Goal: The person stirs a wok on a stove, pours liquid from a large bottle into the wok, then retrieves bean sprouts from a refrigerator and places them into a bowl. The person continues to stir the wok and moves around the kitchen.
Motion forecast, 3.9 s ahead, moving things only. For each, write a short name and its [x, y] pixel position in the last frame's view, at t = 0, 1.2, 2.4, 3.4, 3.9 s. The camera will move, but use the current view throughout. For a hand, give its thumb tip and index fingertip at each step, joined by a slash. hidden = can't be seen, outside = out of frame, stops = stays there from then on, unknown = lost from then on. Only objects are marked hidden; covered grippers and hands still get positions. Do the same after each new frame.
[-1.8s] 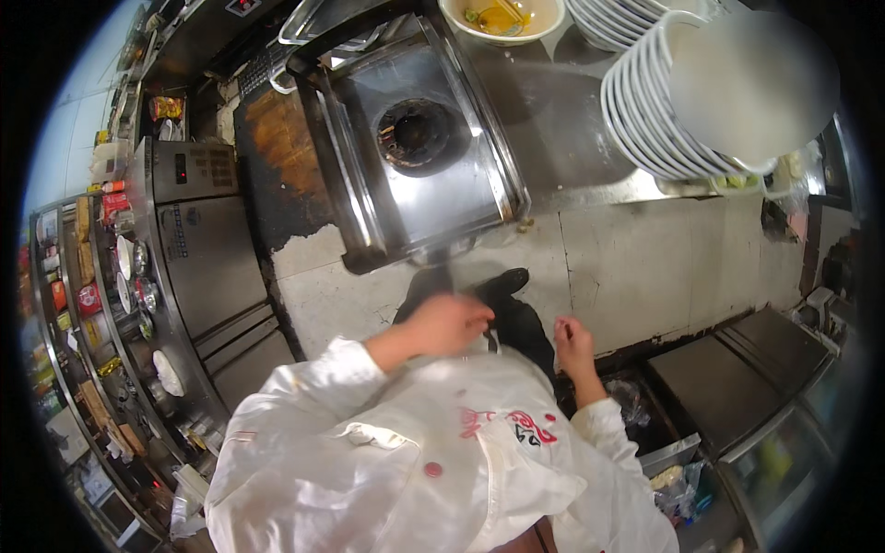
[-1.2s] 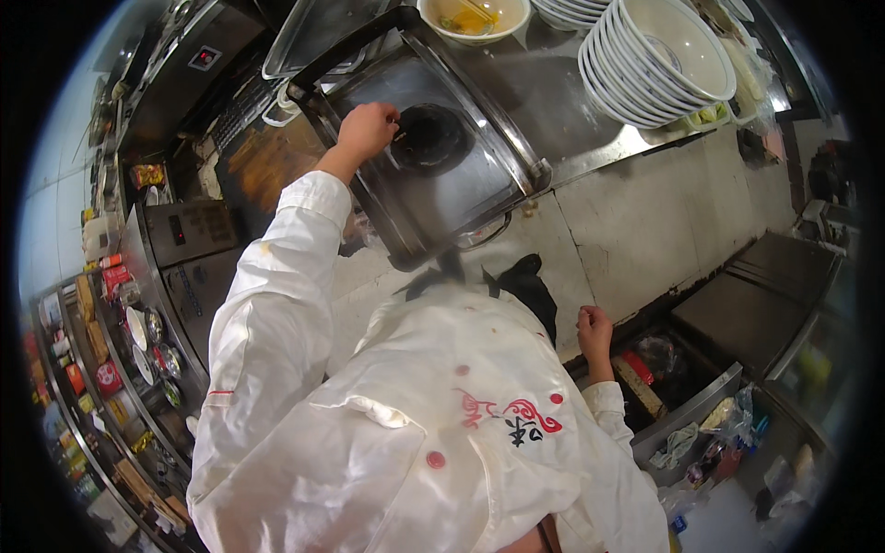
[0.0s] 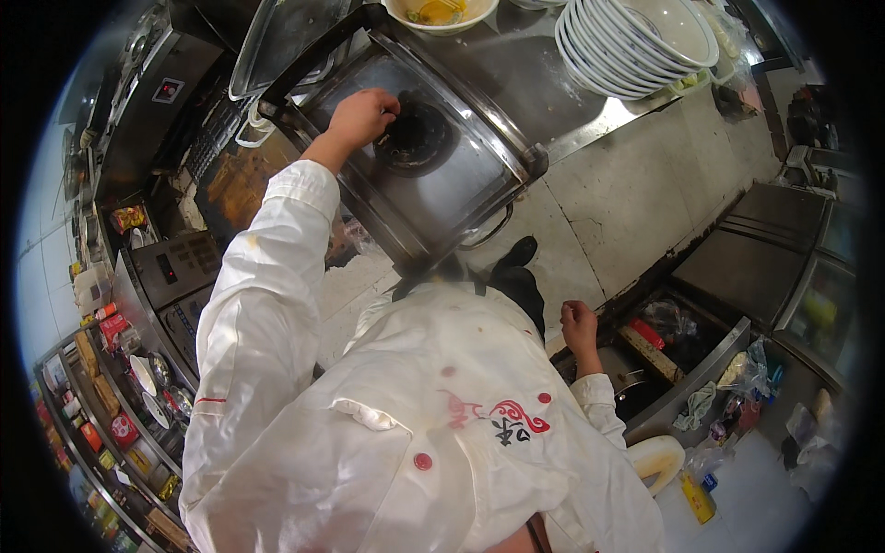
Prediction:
left hand: [390, 117]/[394, 111] [393, 117]/[383, 113] [385, 102]/[389, 90] [322, 193]/[315, 184] [237, 310]/[238, 306]
right hand: [565, 306]/[565, 306] [560, 305]/[559, 303] [555, 309]/[555, 308] [523, 338]/[524, 336] [370, 276]/[377, 273]

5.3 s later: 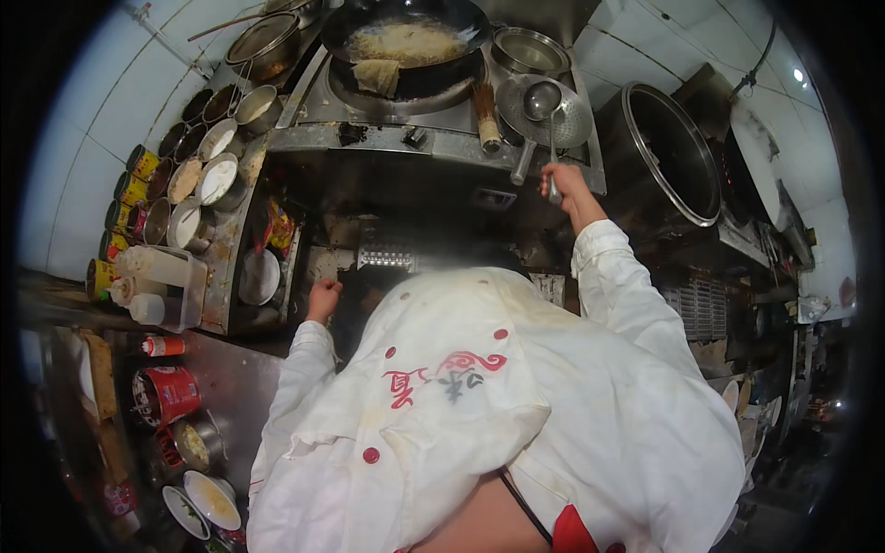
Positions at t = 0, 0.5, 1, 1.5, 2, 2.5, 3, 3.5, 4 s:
long-handled metal ladle: [549, 122] [519, 37] [373, 36] [432, 51] [465, 59] [456, 37] [554, 145] hidden hidden
left hand: [338, 285]/[336, 286] [380, 261]/[377, 263] [395, 338]/[395, 338] [455, 451]/[452, 451] [454, 462]/[454, 460] [463, 447]/[462, 444] [450, 461]/[449, 457] [465, 509]/[471, 507] [535, 525]/[536, 518]
right hand: [544, 169]/[545, 174] [530, 119]/[532, 119] [455, 119]/[464, 119] [491, 119]/[490, 118] [531, 87]/[522, 73] [508, 66]/[508, 56] [571, 160]/[566, 173] [392, 363]/[403, 356] outside

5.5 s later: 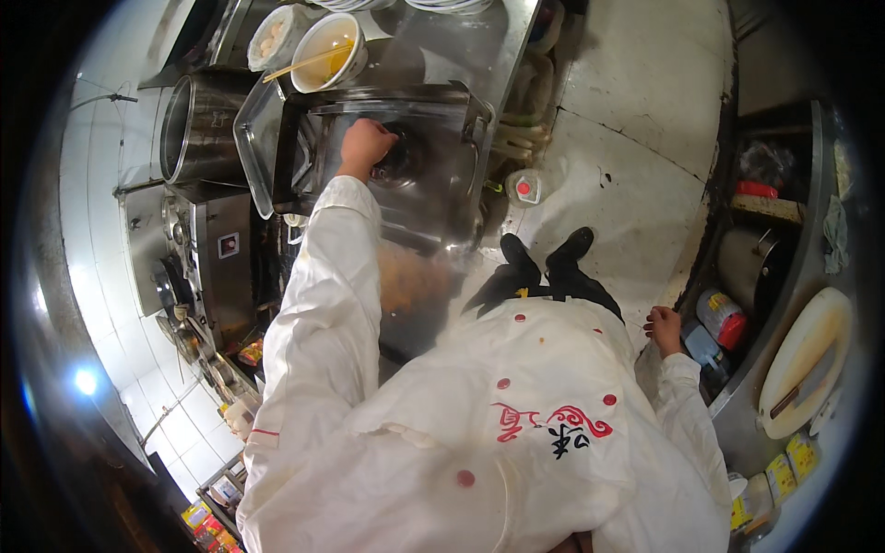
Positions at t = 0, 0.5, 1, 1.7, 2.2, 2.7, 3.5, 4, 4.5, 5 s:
large clear plastic oil bottle: [295, 228] [295, 228] [295, 228] [295, 228] [295, 228] [327, 235] [244, 330] [221, 326] [202, 367] [177, 331]
left hand: [393, 137]/[383, 137] [392, 136]/[386, 137] [397, 157]/[393, 152] [402, 191]/[395, 192] [399, 327]/[394, 326] [316, 240]/[309, 227] [193, 358]/[196, 350] [214, 346]/[212, 344] [212, 398]/[211, 397] [196, 353]/[193, 352]
right hand: [653, 310]/[649, 310] [640, 310]/[637, 311] [633, 309]/[631, 309] [629, 305]/[627, 306] [605, 258]/[603, 258] [542, 374]/[546, 370] [343, 265]/[348, 261] [259, 285]/[255, 272] [216, 322]/[212, 301] [180, 301]/[169, 282]

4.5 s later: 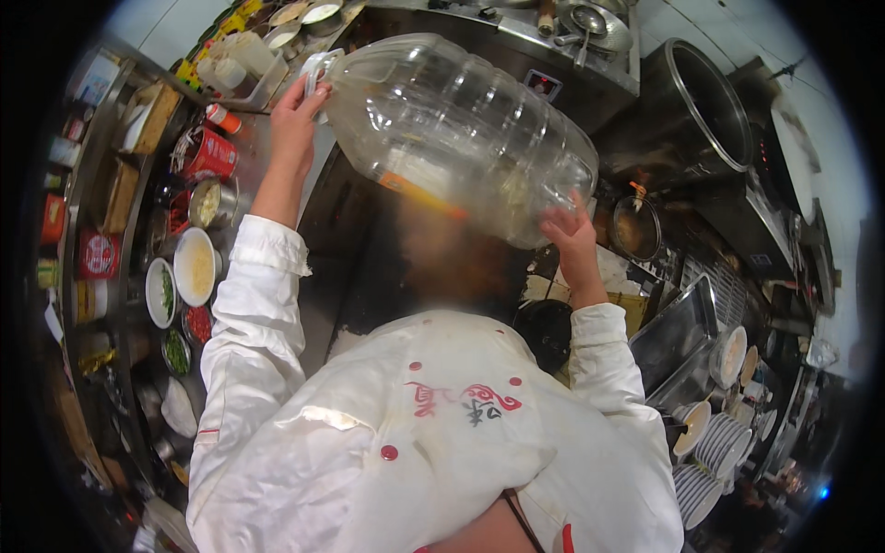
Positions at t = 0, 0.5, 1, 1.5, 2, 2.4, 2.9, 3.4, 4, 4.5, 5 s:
large clear plastic oil bottle: [456, 138] [543, 44] outside outside outside outside outside outside outside stops
left hand: [324, 89]/[321, 72] [430, 33]/[427, 18] outside outside outside outside outside stops
right hand: [547, 223]/[569, 192] [621, 152]/[653, 134] [667, 47]/[689, 43] outside outside outside outside outside outside outside outside

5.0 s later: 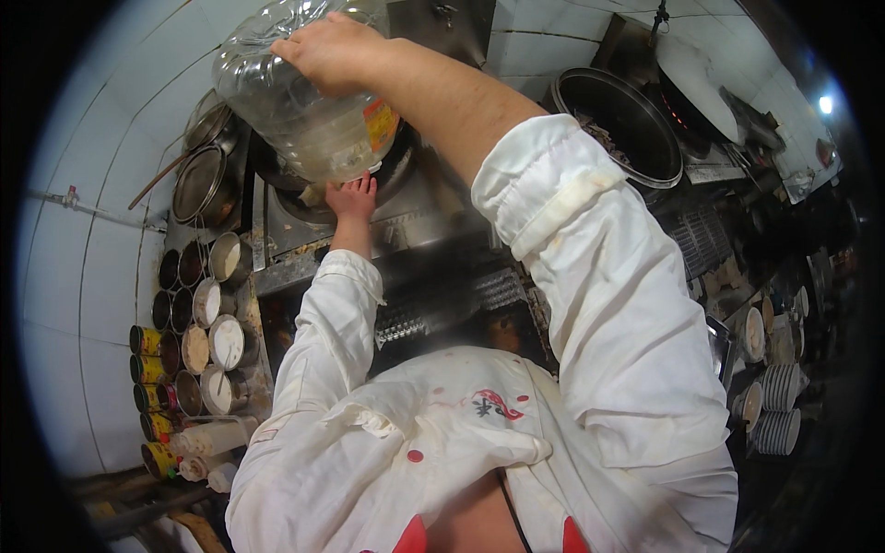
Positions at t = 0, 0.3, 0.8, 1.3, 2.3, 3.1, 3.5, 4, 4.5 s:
large clear plastic oil bottle: [315, 104] [284, 122] [309, 82] [325, 65] [572, 407] [604, 373] [595, 368] stops
left hand: [329, 179]/[351, 171] [333, 174]/[350, 162] [315, 169]/[337, 164] [309, 163]/[332, 160] [595, 367]/[588, 367] [594, 364]/[590, 357] [597, 396]/[601, 390] [575, 398]/[573, 396] [573, 395]/[570, 390]
right hand: [320, 70]/[280, 52] [287, 79]/[282, 78] [274, 81]/[268, 67] [287, 70]/[282, 34] [556, 511]/[559, 508] [569, 483]/[567, 482] [590, 444]/[585, 447] [583, 440]/[579, 446] [582, 438]/[578, 445]

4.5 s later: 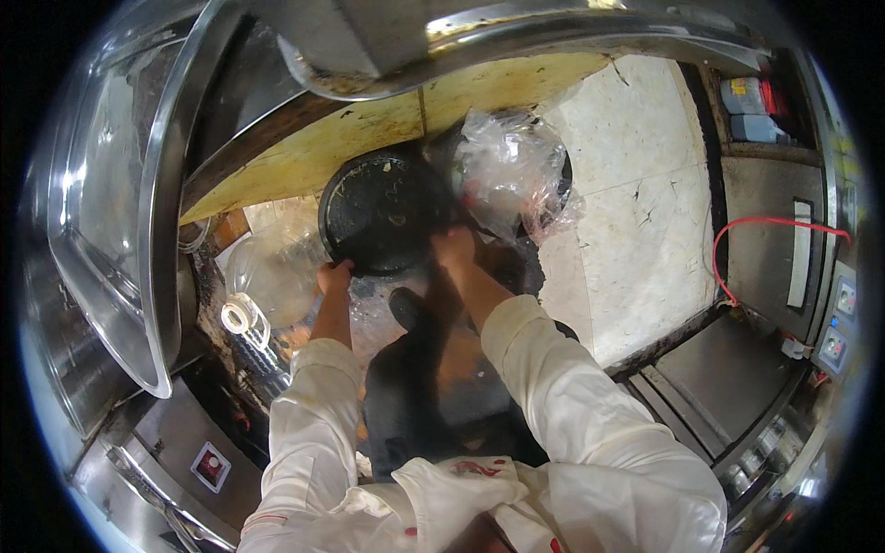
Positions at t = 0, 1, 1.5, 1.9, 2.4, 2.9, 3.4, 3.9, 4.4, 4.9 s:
black plastic bucket: [384, 216] [397, 250] [434, 295] stops
round black bucket lid: [383, 212] [397, 245] [431, 291] [437, 290] [436, 289] [436, 289] [436, 290] [477, 255] [477, 198] [477, 198]
left hand: [349, 262]/[343, 262] [352, 291]/[348, 286] [373, 298]/[367, 282] [396, 249]/[393, 245] [378, 259]/[366, 257] [369, 236]/[370, 245] [363, 241]/[365, 251] [400, 218]/[403, 211] [392, 230]/[383, 222] [357, 415]/[352, 403]
right hand: [431, 238]/[448, 235] [433, 282]/[457, 271] [462, 337]/[468, 330] [461, 332]/[465, 337] [470, 322]/[477, 326] [469, 321]/[481, 322] [469, 323]/[477, 323] [499, 329]/[496, 327] [441, 304]/[440, 296] [460, 319]/[459, 319]

